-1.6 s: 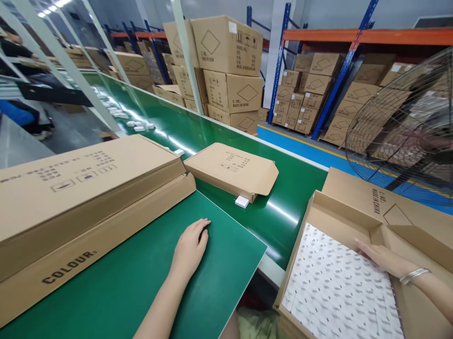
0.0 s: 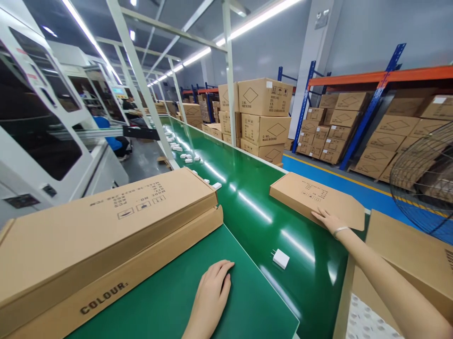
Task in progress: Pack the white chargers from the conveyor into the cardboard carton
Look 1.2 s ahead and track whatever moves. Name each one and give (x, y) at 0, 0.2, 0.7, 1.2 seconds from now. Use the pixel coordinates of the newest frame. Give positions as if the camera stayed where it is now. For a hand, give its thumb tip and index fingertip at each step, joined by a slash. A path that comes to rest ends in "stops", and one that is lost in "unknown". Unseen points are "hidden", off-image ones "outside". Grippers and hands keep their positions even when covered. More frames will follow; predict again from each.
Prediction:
right hand: (330, 222)/(312, 213) (320, 215)/(306, 205) (277, 257)/(277, 242) (313, 267)/(302, 271)

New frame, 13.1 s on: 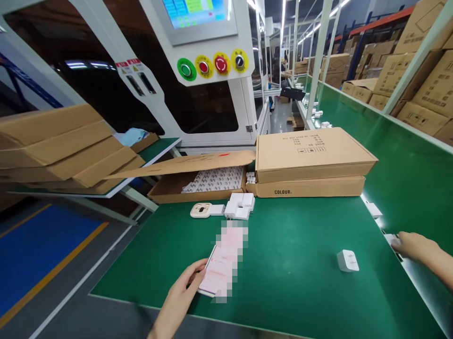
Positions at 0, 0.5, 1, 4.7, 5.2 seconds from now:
stack of three white chargers: (393, 242) (396, 252) (400, 264) (348, 261) (347, 261)
left hand: (205, 268)/(208, 261) (213, 247)/(216, 253) (206, 277)/(209, 258) (200, 300)/(208, 279) unknown

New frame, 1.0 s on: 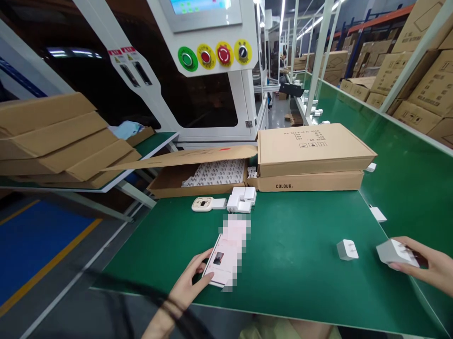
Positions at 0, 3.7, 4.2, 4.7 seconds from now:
stack of three white chargers: (395, 252) (347, 249) stops
left hand: (211, 268)/(213, 250) (207, 289)/(213, 270) unknown
right hand: (390, 266)/(385, 246) (346, 256)/(342, 239) stops

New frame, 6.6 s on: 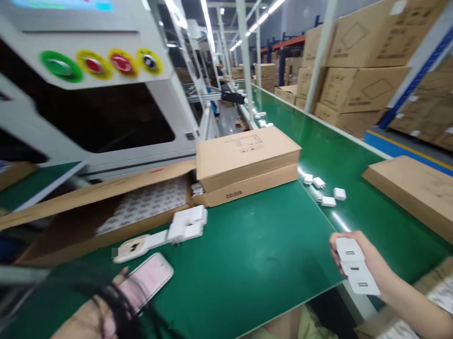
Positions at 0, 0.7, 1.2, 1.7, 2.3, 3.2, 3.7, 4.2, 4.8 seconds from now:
stack of three white chargers: (356, 266) outside outside outside outside hidden hidden hidden hidden
stack of four white chargers: hidden (398, 298) (376, 256) (361, 226) (360, 237) (377, 251) (376, 261) (420, 298) outside
white charger: (340, 194) (340, 194) (340, 194) (355, 214) (363, 247) hidden hidden hidden hidden
white charger: (319, 183) (319, 183) (319, 183) (319, 183) (319, 183) (363, 221) hidden hidden hidden
white charger: (308, 179) (308, 179) (308, 179) (308, 179) (308, 179) (308, 179) (308, 179) (308, 179) (332, 222)
right hand: (341, 233)/(339, 249) outside outside (362, 216)/(373, 219) (374, 255)/(376, 247) (374, 231)/(368, 221) (371, 278)/(367, 247) unknown

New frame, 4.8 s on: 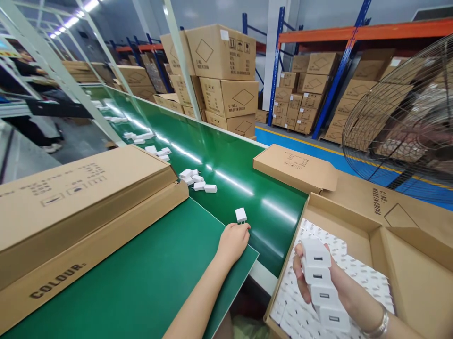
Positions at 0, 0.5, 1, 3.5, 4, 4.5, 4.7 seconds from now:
stack of four white chargers: (322, 285) (318, 283) (366, 235) hidden hidden hidden hidden
white charger: (241, 215) (246, 217) (252, 223) (240, 214) (239, 214) (242, 217) (243, 219)
white charger: (210, 188) (210, 188) (210, 188) (210, 188) (225, 201) (224, 205) (236, 195)
left hand: (246, 229)/(251, 229) (246, 230)/(250, 229) (246, 231)/(250, 232) (239, 221)/(243, 198) (245, 219)/(247, 202) (259, 231)/(264, 219) (254, 231)/(254, 212)
right hand: (321, 242)/(297, 257) (317, 242)/(294, 260) (370, 230)/(359, 225) (248, 200)/(244, 196) (221, 193)/(224, 191) (231, 211)/(224, 203) (239, 206)/(238, 196)

